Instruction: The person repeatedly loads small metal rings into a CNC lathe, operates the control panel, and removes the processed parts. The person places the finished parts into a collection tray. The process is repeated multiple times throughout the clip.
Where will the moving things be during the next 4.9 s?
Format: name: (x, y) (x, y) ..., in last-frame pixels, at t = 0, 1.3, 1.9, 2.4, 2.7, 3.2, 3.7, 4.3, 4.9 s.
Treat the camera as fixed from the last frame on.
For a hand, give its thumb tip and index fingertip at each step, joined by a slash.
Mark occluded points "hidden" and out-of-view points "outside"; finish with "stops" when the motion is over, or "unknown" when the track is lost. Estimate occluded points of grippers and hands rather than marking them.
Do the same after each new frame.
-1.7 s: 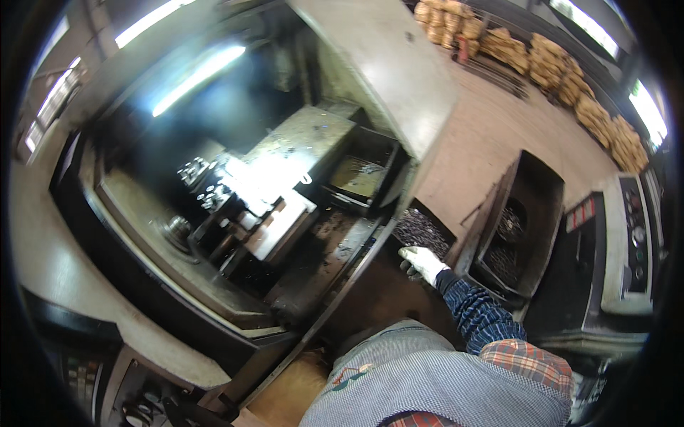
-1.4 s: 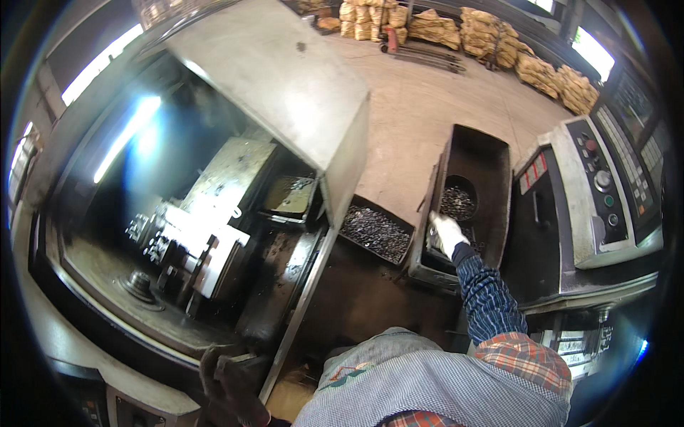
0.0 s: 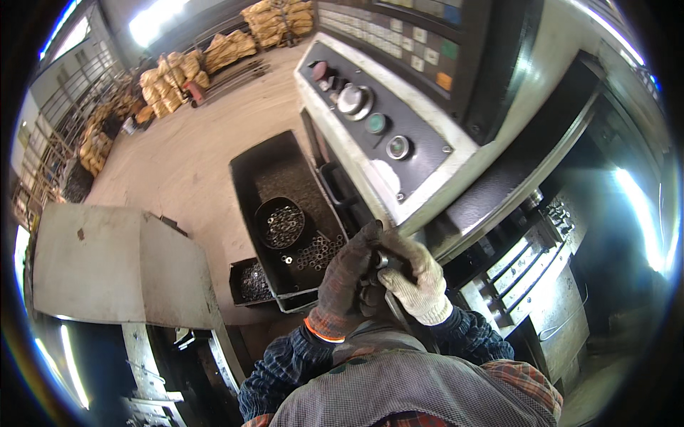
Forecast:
small metal ring: (382, 260) (529, 220) (528, 214) (531, 211) hidden hidden hidden hidden hidden
small metal ring: hidden hidden hidden (530, 218) hidden hidden hidden (218, 303) (161, 422)
handful of small metal rings: (367, 282) (351, 151) (350, 152) (354, 151) hidden hidden hidden hidden hidden
left hand: (357, 252)/(373, 231) (354, 155)/(358, 127) (350, 158)/(354, 129) (354, 157)/(353, 131) (355, 171)/(362, 134) (391, 204)/(388, 162) (297, 258)/(293, 232) outside/(159, 420) unknown
right hand: (378, 278)/(388, 238) (537, 216)/(535, 215) (533, 211)/(531, 210) (530, 213)/(532, 209) (532, 213)/(533, 212) (535, 211)/(536, 209) (557, 217)/(574, 207) (216, 293)/(209, 288) (159, 418)/(157, 420)

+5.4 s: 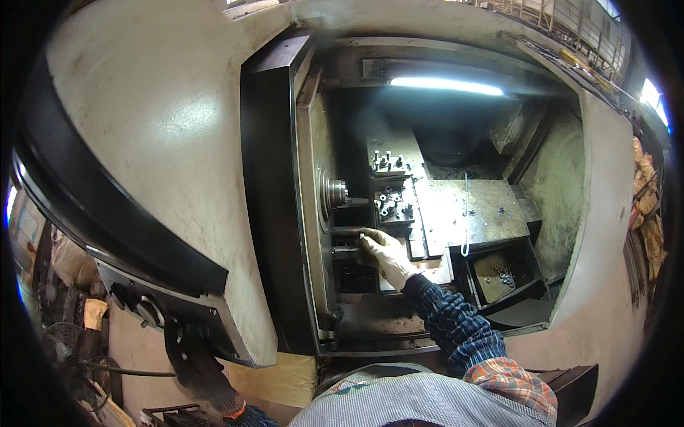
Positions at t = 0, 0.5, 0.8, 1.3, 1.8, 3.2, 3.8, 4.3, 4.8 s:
small metal ring: (362, 237) (350, 192) (347, 197) hidden hidden hidden hidden hidden hidden
left hand: (184, 339)/(172, 324) (180, 343)/(165, 330) (181, 345)/(165, 331) (186, 344)/(168, 332) (181, 347)/(166, 331) (205, 349)/(191, 331) (209, 352)/(194, 334) (206, 348)/(194, 338) (187, 335)/(175, 324)
right hand: (366, 237)/(361, 230) (356, 185)/(357, 185) (361, 188)/(354, 188) (345, 193)/(348, 192) (337, 195)/(353, 190) (362, 192)/(361, 191) (353, 166)/(362, 154) (351, 253)/(354, 247) (462, 363)/(464, 360)

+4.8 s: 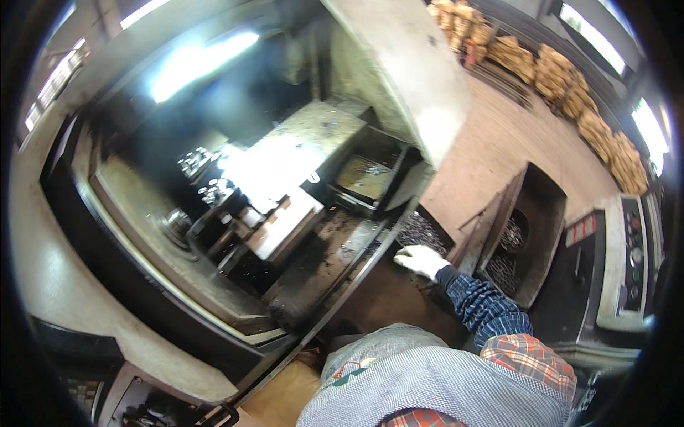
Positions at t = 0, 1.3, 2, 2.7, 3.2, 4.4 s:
small metal ring: hidden (563, 280) (586, 387) (571, 397) (575, 395) hidden
handful of small metal rings: hidden (551, 289) (593, 281) (624, 271) (624, 272) hidden
left hand: (170, 425)/(158, 424) (567, 258)/(564, 277) (625, 271)/(629, 263) (625, 277)/(630, 266) (623, 276)/(630, 265) (619, 304)/(630, 291)
right hand: (398, 260)/(400, 256) (563, 291)/(568, 284) (583, 392)/(585, 391) (576, 400)/(574, 397) (577, 395)/(574, 393) (576, 397)/(569, 403)

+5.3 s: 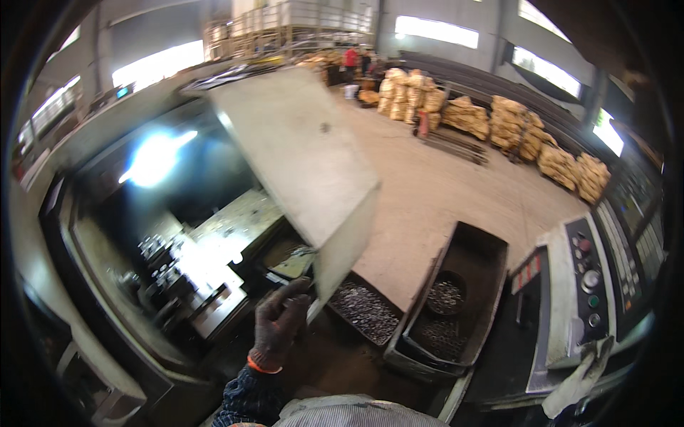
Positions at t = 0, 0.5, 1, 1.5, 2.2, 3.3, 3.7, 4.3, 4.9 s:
small metal ring: hidden (292, 292) (167, 313) (142, 280) (150, 285) hidden hidden hidden hidden
left hand: (301, 299)/(307, 285) (120, 394)/(104, 377) unknown
right hand: (593, 353)/(607, 342) (293, 300)/(294, 285) (166, 312)/(170, 310) (140, 280)/(143, 276) (152, 272)/(150, 278) (136, 289)/(146, 280) (135, 292)/(145, 278) (136, 291)/(150, 276) (209, 335)/(211, 337)

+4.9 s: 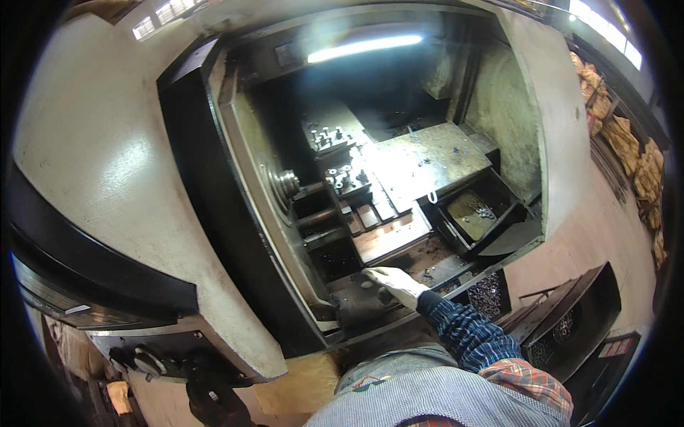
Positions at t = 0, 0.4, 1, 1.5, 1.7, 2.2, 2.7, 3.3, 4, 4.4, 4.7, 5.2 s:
small metal ring: hidden (463, 307) (590, 323) hidden hidden hidden hidden hidden hidden hidden hidden hidden
small metal ring: hidden hidden hidden (570, 368) (573, 383) hidden hidden hidden hidden hidden hidden hidden
handful of small metal rings: hidden hidden hidden (557, 374) (557, 390) hidden hidden hidden hidden hidden hidden hidden
left hand: (212, 373)/(195, 367) (199, 362)/(183, 355) (442, 343)/(439, 325) (581, 343)/(569, 370) (580, 366)/(568, 387) unknown
right hand: (371, 273)/(365, 272) (470, 298)/(464, 299) (592, 322)/(595, 317) (570, 375)/(581, 361) (566, 393)/(574, 385) unknown

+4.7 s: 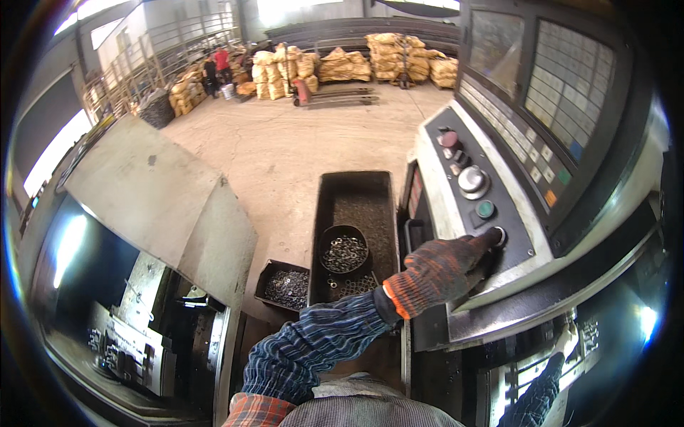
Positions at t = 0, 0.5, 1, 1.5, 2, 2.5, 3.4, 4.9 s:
small metal ring: hidden hidden hidden (146, 354) (107, 364) (100, 374) (112, 370) hidden
left hand: (480, 268)/(493, 229) (294, 290)/(298, 273) (127, 375)/(125, 363) unknown
right hand: (569, 324)/(570, 320) (583, 328)/(591, 323) (354, 274)/(352, 256) (147, 354)/(143, 347) (111, 368)/(110, 364) (101, 375)/(100, 374) (107, 363)/(112, 364) (108, 378)/(110, 363)

